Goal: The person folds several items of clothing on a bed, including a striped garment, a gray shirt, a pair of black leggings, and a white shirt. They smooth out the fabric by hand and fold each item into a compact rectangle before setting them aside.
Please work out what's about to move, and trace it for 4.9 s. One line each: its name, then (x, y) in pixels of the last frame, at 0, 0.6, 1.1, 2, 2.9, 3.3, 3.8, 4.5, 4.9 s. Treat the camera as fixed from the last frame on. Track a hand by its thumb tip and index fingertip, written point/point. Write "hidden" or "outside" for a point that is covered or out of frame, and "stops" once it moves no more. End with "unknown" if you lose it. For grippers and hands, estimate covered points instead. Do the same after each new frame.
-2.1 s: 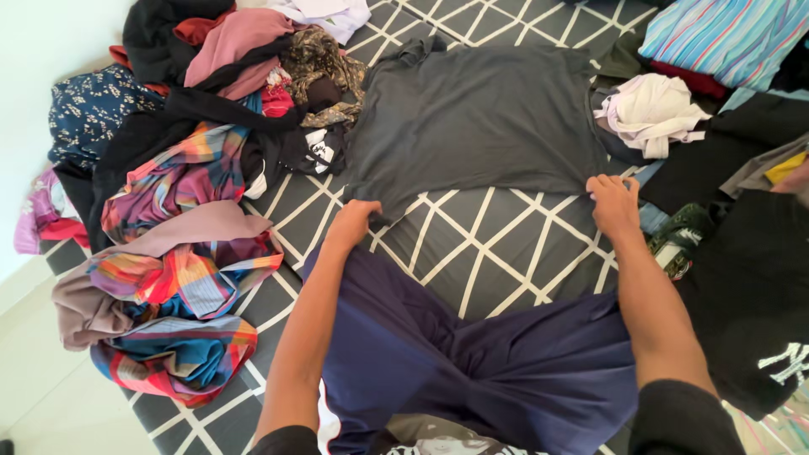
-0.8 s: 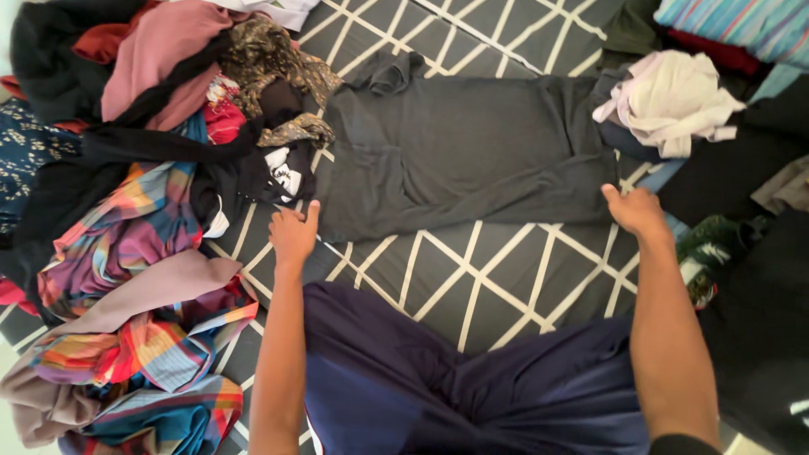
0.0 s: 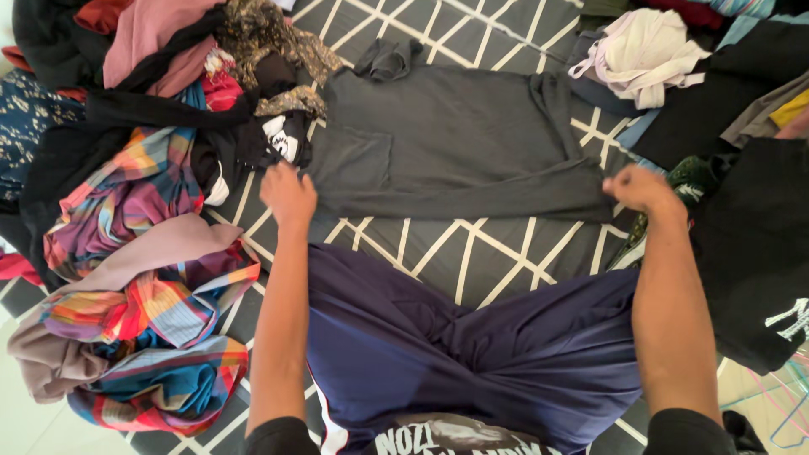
dark gray T-shirt: (455, 145) (458, 142) (449, 150) (452, 160) (454, 188) (464, 182) (463, 175) (464, 171) (468, 170)
left hand: (305, 177)/(292, 171) (357, 149)/(354, 131) (387, 82)/(375, 48) (331, 100)/(341, 83) (337, 131)/(328, 120) (337, 125)/(331, 118) (364, 205)/(351, 184) (344, 206)/(351, 182) (334, 208)/(353, 192)
right hand: (604, 191)/(621, 191) (605, 157)/(602, 158) (518, 94)/(520, 61) (578, 138)/(569, 120) (582, 146)/(584, 149) (610, 143)/(619, 144) (486, 211)/(486, 207) (406, 247)/(404, 211) (366, 219)/(366, 209)

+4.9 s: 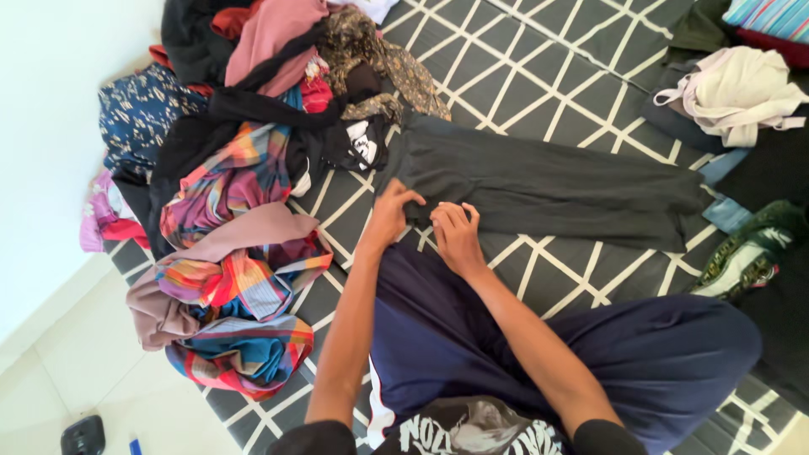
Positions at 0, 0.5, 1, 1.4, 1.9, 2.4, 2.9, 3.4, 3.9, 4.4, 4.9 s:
dark gray T-shirt: (541, 186) (530, 179) (534, 187) (525, 178) (530, 179) (530, 179) (538, 185) (530, 183) (532, 189) (535, 200) (539, 201)
left hand: (401, 211)/(421, 197) (399, 214)/(412, 207) (420, 155)/(404, 139) (413, 144)/(409, 130) (409, 161)/(413, 153) (407, 195)/(408, 192) (406, 199)/(403, 185) (428, 232)/(445, 216) (394, 244)/(399, 231) (362, 244)/(376, 232) (362, 237)/(382, 227)
right hand: (431, 225)/(432, 215) (435, 219)/(434, 207) (452, 163)/(457, 157) (462, 151)/(470, 145) (498, 170)/(497, 156) (494, 213)/(496, 203) (440, 192)/(452, 183) (444, 241)/(443, 225) (610, 254)/(610, 228) (682, 290)/(672, 277) (685, 291)/(661, 283)

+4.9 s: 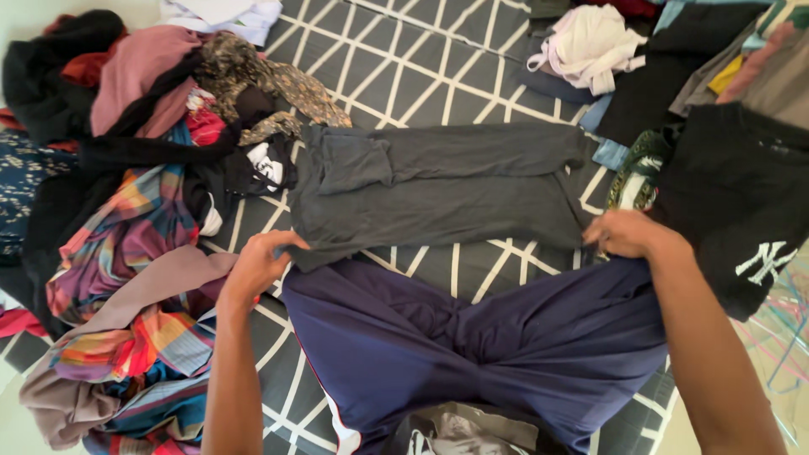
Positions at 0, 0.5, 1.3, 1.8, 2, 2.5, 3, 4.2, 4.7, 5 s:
dark gray T-shirt: (442, 187) (454, 178) (454, 178) (468, 163) (453, 170) (453, 170) (461, 179) (456, 156) (449, 134) (431, 152)
left hand: (285, 259)/(304, 245) (466, 204)/(474, 203) (576, 93)/(562, 90) (563, 97)/(567, 92) (480, 153)/(487, 146) (367, 207)/(364, 194) (342, 230)/(333, 217) (346, 115)/(340, 110) (352, 135)/(352, 126) (320, 164)/(329, 145)
right hand: (603, 241)/(583, 239) (561, 171)/(576, 184) (577, 170)/(595, 166) (586, 155)/(603, 141) (580, 139)/(592, 126) (550, 185)/(555, 180) (549, 236)/(540, 217) (591, 145)/(600, 154) (397, 155)/(402, 106) (373, 151)/(364, 137)

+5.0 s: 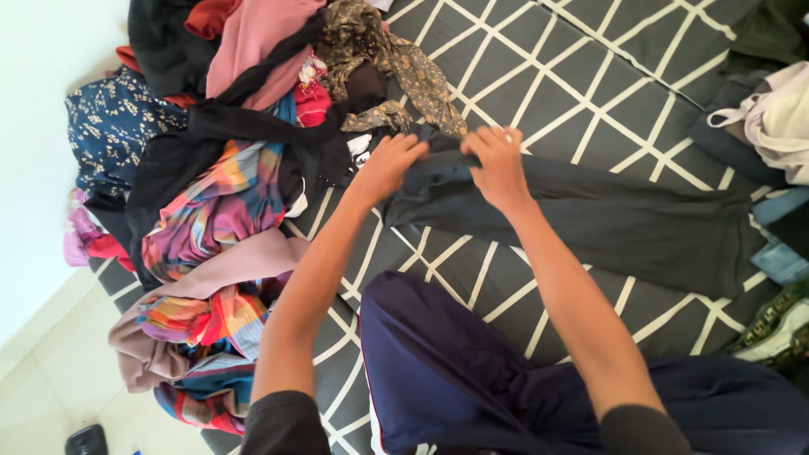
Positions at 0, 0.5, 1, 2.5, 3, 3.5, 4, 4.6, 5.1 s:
dark gray T-shirt: (562, 215) (566, 217) (560, 209) (546, 208) (667, 238) (653, 224) (673, 227) (586, 251) (570, 189)
left hand: (408, 167)/(425, 151) (418, 185)/(405, 183) (413, 167)/(398, 164) (414, 186)/(386, 185) (611, 213)/(610, 183) (794, 280)/(790, 262) (586, 205)/(574, 196) (521, 221)/(557, 230) (524, 232)/(511, 216)
right hand: (471, 168)/(467, 152) (469, 202)/(483, 200) (467, 183)/(478, 179) (486, 192)/(486, 181) (637, 193)/(596, 175) (807, 275)/(794, 252) (618, 250)/(576, 252) (619, 225)/(602, 218) (594, 236)/(604, 228)

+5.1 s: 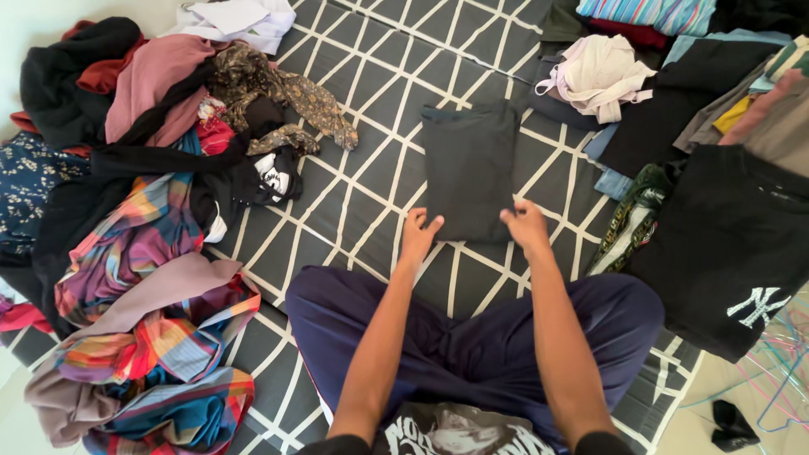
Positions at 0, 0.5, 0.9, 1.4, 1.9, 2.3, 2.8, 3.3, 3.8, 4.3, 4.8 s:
dark gray T-shirt: (470, 173) (472, 203) (478, 220) (478, 217) (481, 218) (475, 218) (573, 174) outside (752, 196) (743, 190) (724, 238)
left hand: (442, 217)/(431, 208) (420, 224)/(418, 218) (432, 165)/(429, 150) (446, 162)/(439, 145) (440, 177)/(428, 188) (439, 184)/(425, 181) (522, 159)/(502, 139) (783, 136)/(761, 123) (729, 179)/(744, 134) (654, 194)/(666, 158) (429, 202)/(429, 186)
right hand: (501, 210)/(511, 203) (524, 191)/(533, 190) (504, 166)/(512, 157) (521, 158)/(525, 165) (510, 174)/(527, 183) (481, 177)/(506, 163) (609, 176)/(643, 147) outside (759, 183)/outside (747, 185)/outside (453, 213)/(451, 199)

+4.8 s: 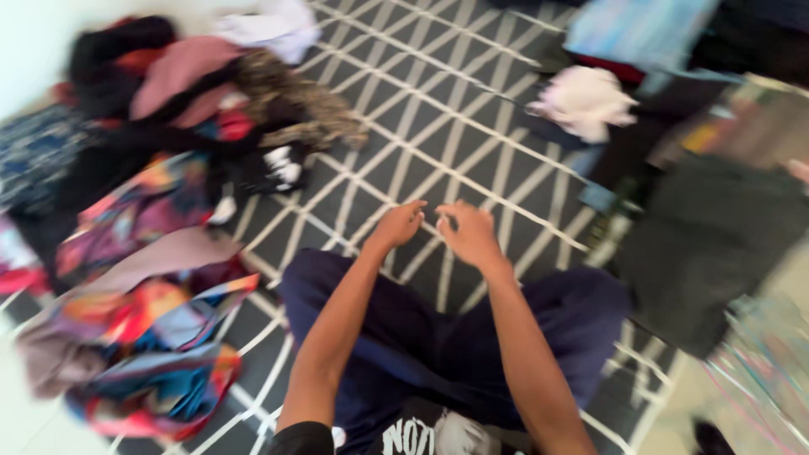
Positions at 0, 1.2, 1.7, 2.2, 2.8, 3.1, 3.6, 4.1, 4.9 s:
black leggings: (114, 158) (114, 158) (126, 172) (262, 249) (413, 143) (418, 140) (596, 160) (437, 197) (414, 156)
black garment with white print: (272, 171) (286, 187) (264, 175) stops
left hand: (421, 216)/(422, 202) (195, 253)/(148, 241) (197, 262)/(154, 247) (217, 224)/(172, 233) (384, 233)/(387, 211) (380, 225)/(386, 210) (441, 209)/(438, 190) (438, 193)/(438, 165) (376, 122)/(359, 98)
right hand: (440, 224)/(439, 211) (308, 205)/(310, 193) (177, 196)/(182, 182) (447, 175)/(446, 186) (440, 199)/(455, 176) (437, 185)/(442, 179) (693, 192)/(692, 202) (449, 180)/(466, 171) (466, 128)/(468, 117)

